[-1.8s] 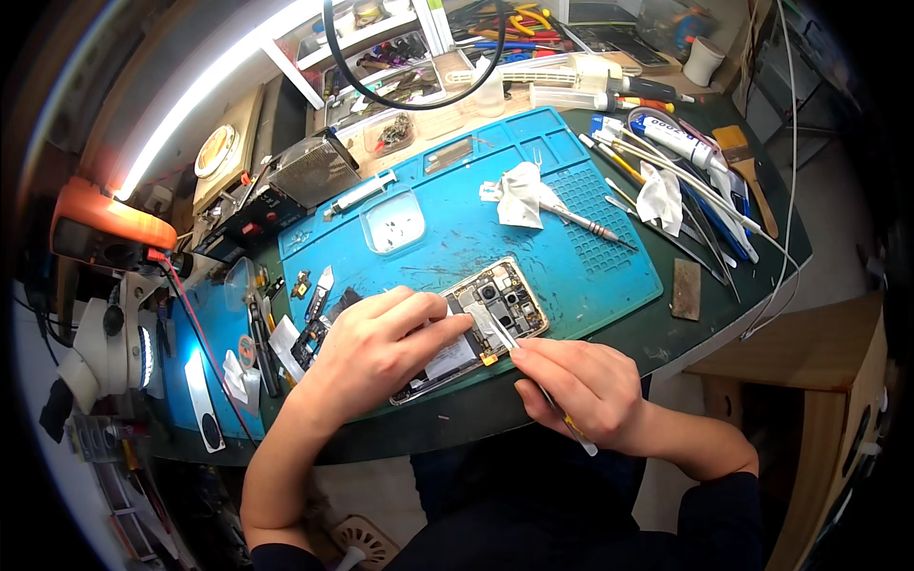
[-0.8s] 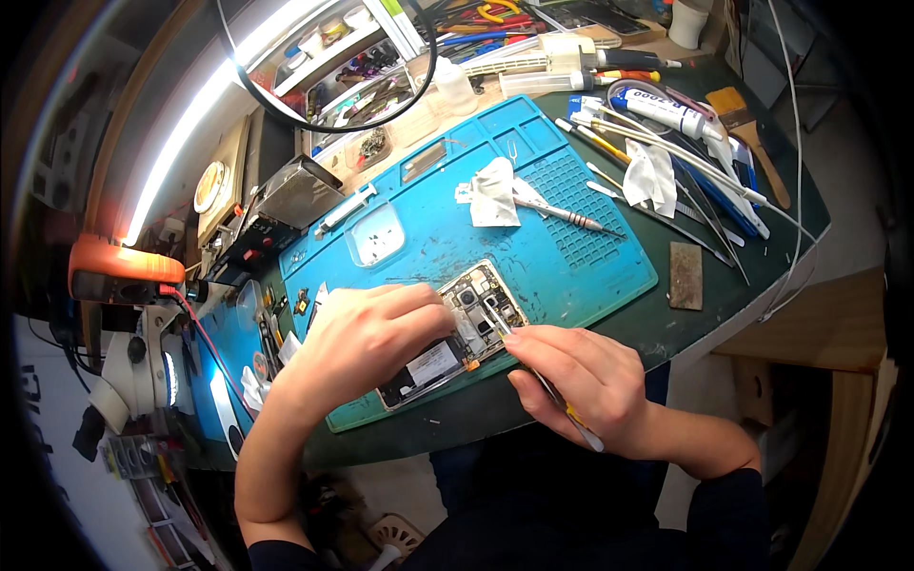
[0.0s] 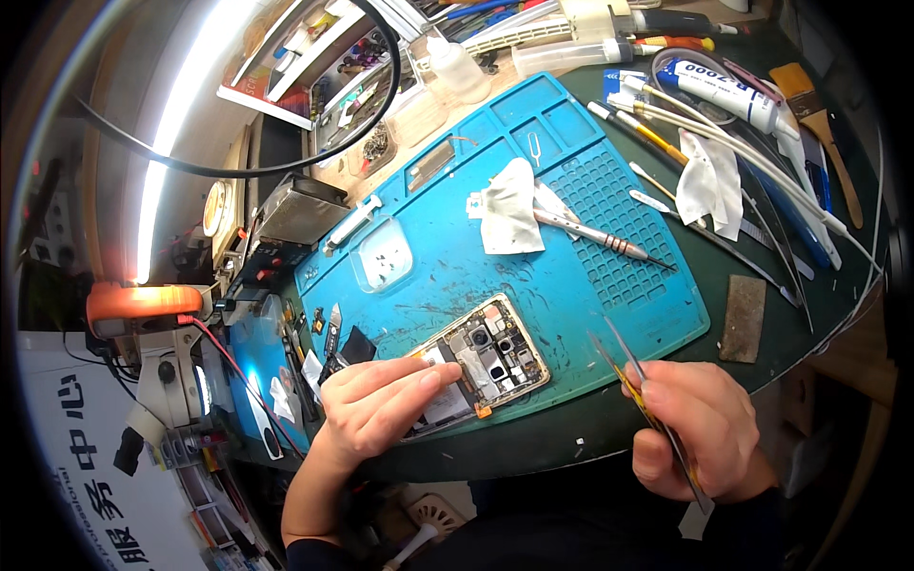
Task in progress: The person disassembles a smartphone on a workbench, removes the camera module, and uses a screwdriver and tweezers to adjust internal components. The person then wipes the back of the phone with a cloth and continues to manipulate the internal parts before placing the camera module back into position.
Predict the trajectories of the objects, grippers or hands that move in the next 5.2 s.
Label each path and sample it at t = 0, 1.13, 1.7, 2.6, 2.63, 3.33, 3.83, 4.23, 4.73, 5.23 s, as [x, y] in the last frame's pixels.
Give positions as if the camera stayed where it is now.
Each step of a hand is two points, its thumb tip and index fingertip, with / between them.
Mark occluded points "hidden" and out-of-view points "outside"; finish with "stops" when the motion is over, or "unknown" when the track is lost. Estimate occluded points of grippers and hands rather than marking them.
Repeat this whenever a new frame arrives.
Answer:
metal tweezers: [653, 414] [646, 408] [648, 404] [659, 389] [659, 389] [650, 384] [647, 384] [647, 380] [638, 382] [627, 374]
left hand: [427, 381]/[439, 365] [460, 433]/[457, 392] [460, 430]/[461, 391] [469, 430]/[470, 389] [468, 430]/[470, 388] [463, 425]/[467, 389] [464, 428]/[466, 389] [469, 431]/[470, 387] [455, 419]/[448, 383] [463, 415]/[425, 343]
right hand: [625, 435]/[639, 387] [622, 459]/[644, 401] [628, 432]/[644, 383] [644, 399]/[665, 346] [644, 398]/[665, 346] [633, 399]/[655, 349] [631, 395]/[650, 349] [633, 378]/[646, 337] [622, 366]/[633, 338] [613, 356]/[624, 337]

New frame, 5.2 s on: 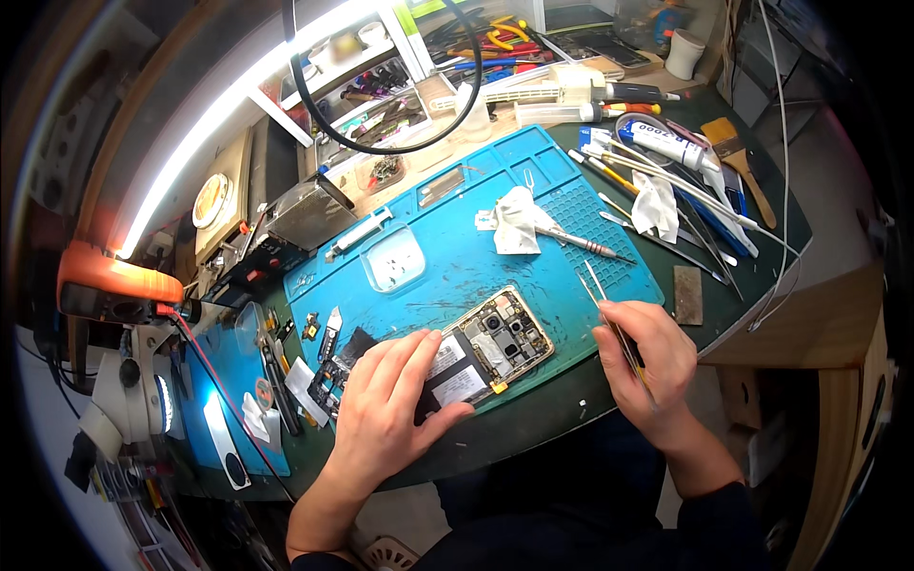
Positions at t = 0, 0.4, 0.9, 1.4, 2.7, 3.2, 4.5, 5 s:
opened smartphone: [466, 357] [469, 363] [437, 353] [421, 358] [438, 373] [441, 379] [417, 357] [419, 355]
metal tweezers: [617, 331] [589, 313] [578, 323] [566, 335] stops
left hand: [466, 406]/[438, 335] [463, 395]/[439, 326] [432, 377]/[428, 326] [431, 383]/[428, 321] [449, 404]/[446, 352] [443, 408]/[448, 356] [416, 379]/[411, 330] [420, 379]/[413, 327]
right hand: [598, 331]/[609, 307] [576, 351]/[580, 306] [528, 309]/[512, 269] [448, 287]/[436, 270] [464, 310]/[446, 285] [461, 312]/[449, 290] [468, 328]/[442, 292] [468, 316]/[444, 292]

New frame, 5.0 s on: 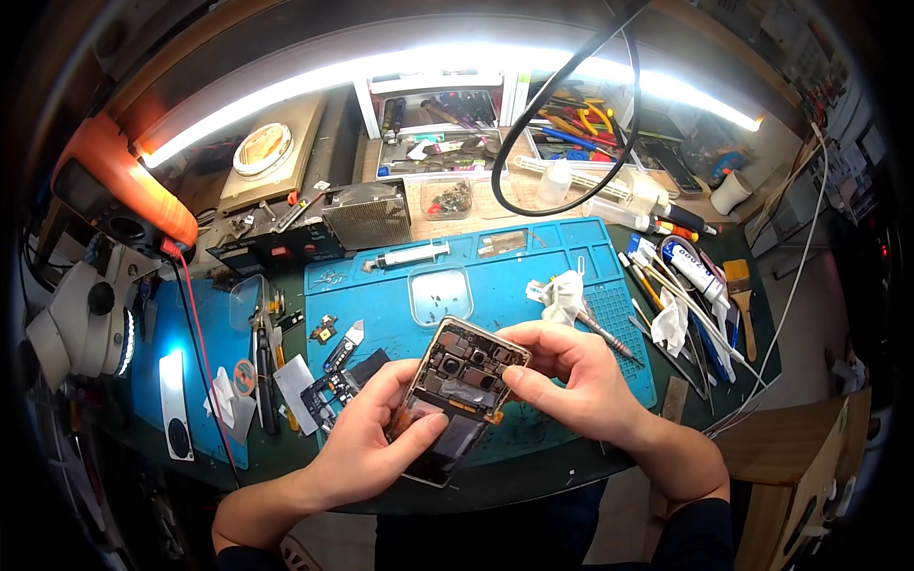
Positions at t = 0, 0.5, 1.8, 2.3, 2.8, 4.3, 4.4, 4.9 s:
opened smartphone: [457, 401] [454, 403] [477, 411] stops
left hand: [440, 420]/[443, 368] [442, 423]/[442, 370] [462, 403]/[469, 363] [486, 450]/[474, 374] [485, 424]/[472, 365] [465, 425]/[440, 366] [467, 426]/[441, 369] [485, 442]/[459, 380]
right hand: [509, 377]/[487, 346] [505, 371]/[483, 337] [718, 295]/[721, 292] [695, 349]/[699, 332] [676, 356]/[678, 339] [686, 353]/[690, 336] [687, 345]/[689, 330] [446, 169]/[452, 154]

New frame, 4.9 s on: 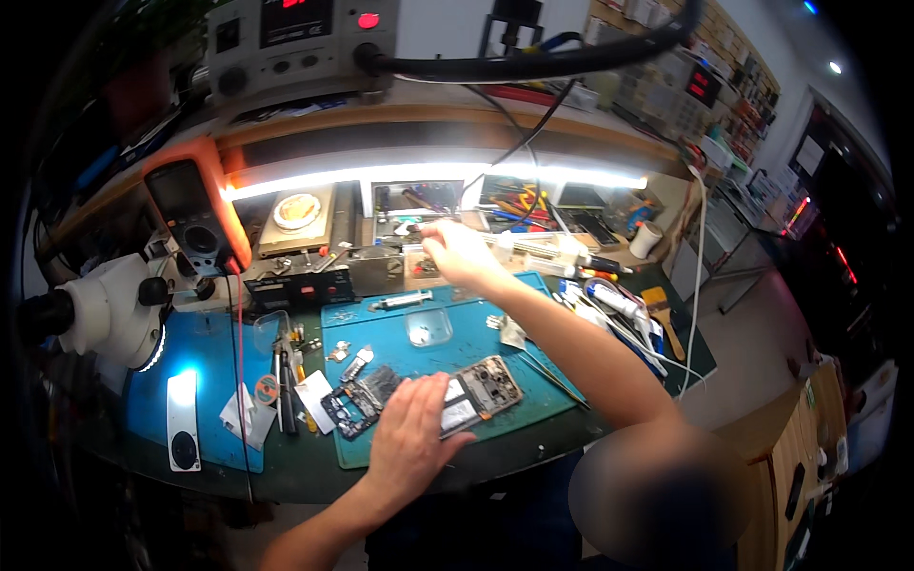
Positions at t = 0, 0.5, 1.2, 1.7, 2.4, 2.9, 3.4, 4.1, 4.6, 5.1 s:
opened smartphone: [460, 401] [460, 401] [460, 401] [461, 401] [462, 407] [460, 409] [461, 408] [461, 399] [437, 367] [453, 349]
blue precision screwdriver: hidden hidden [442, 328] [505, 328] [492, 343] [491, 347] [488, 352] [533, 327] [543, 328] [557, 328]
left hand: [466, 437]/[444, 378] [467, 442]/[440, 382] [455, 345]/[452, 333] [472, 374]/[472, 362] [471, 384]/[467, 376] [467, 386]/[468, 372] [468, 388]/[468, 376] [459, 441]/[440, 376] [439, 375]/[426, 363] [448, 346]/[442, 323]
right hand: [422, 242]/[425, 232] [393, 219]/[397, 219] [466, 372]/[462, 352] [488, 343]/[490, 287] [483, 354]/[472, 313] [484, 360]/[469, 326] [491, 363]/[468, 336] [524, 330]/[527, 316] [502, 314]/[503, 315] [475, 355]/[465, 342]

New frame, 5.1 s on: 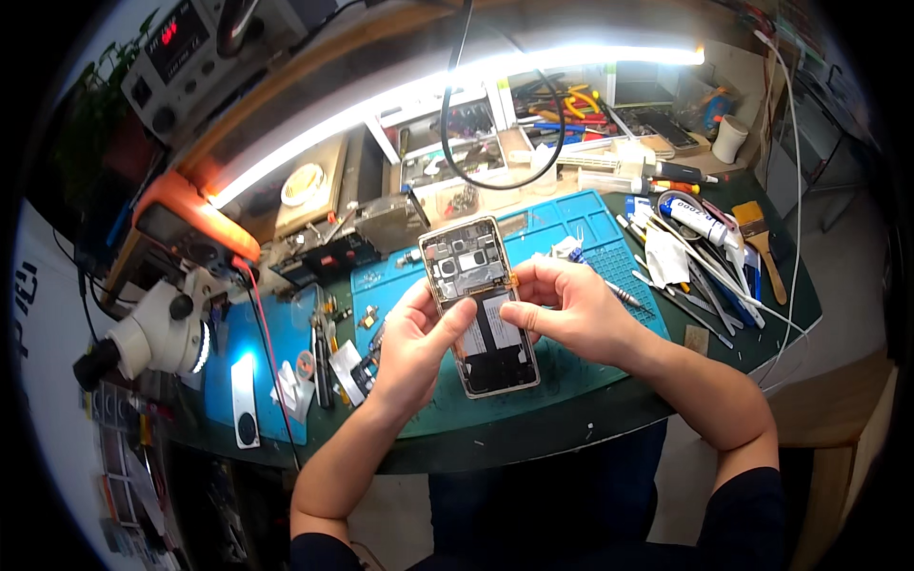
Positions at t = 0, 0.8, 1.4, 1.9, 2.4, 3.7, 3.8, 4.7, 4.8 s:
left hand: [468, 304]/[469, 273] [464, 312]/[467, 292] [466, 310]/[464, 294] [475, 321]/[469, 295] stops
right hand: [506, 311]/[499, 294] [501, 332]/[498, 308] [498, 330]/[495, 308] stops

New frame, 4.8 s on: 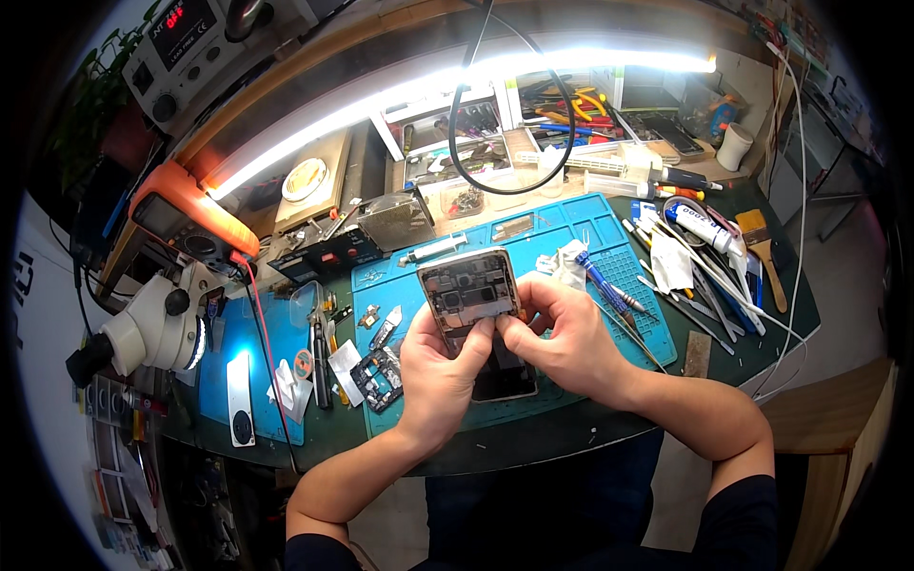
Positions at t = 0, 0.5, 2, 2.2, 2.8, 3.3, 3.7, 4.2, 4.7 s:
opened smartphone: [480, 323] [472, 321] [476, 327] [475, 328] [470, 325] [475, 327] [478, 326] [481, 328] [473, 301]
left hand: [489, 321]/[479, 296] [480, 324]/[462, 290] [491, 339]/[467, 305] [489, 339]/[467, 305] [485, 337]/[463, 303] [489, 339]/[462, 302] [492, 338]/[466, 301] [493, 336]/[469, 296] [480, 324]/[459, 283]
right hand: [503, 326]/[498, 309] [512, 307]/[489, 294] [504, 314]/[493, 302] [504, 313]/[491, 304] [504, 318]/[488, 303] [504, 315]/[488, 305] [506, 313]/[491, 306] [506, 312]/[497, 306] [497, 336]/[504, 253]

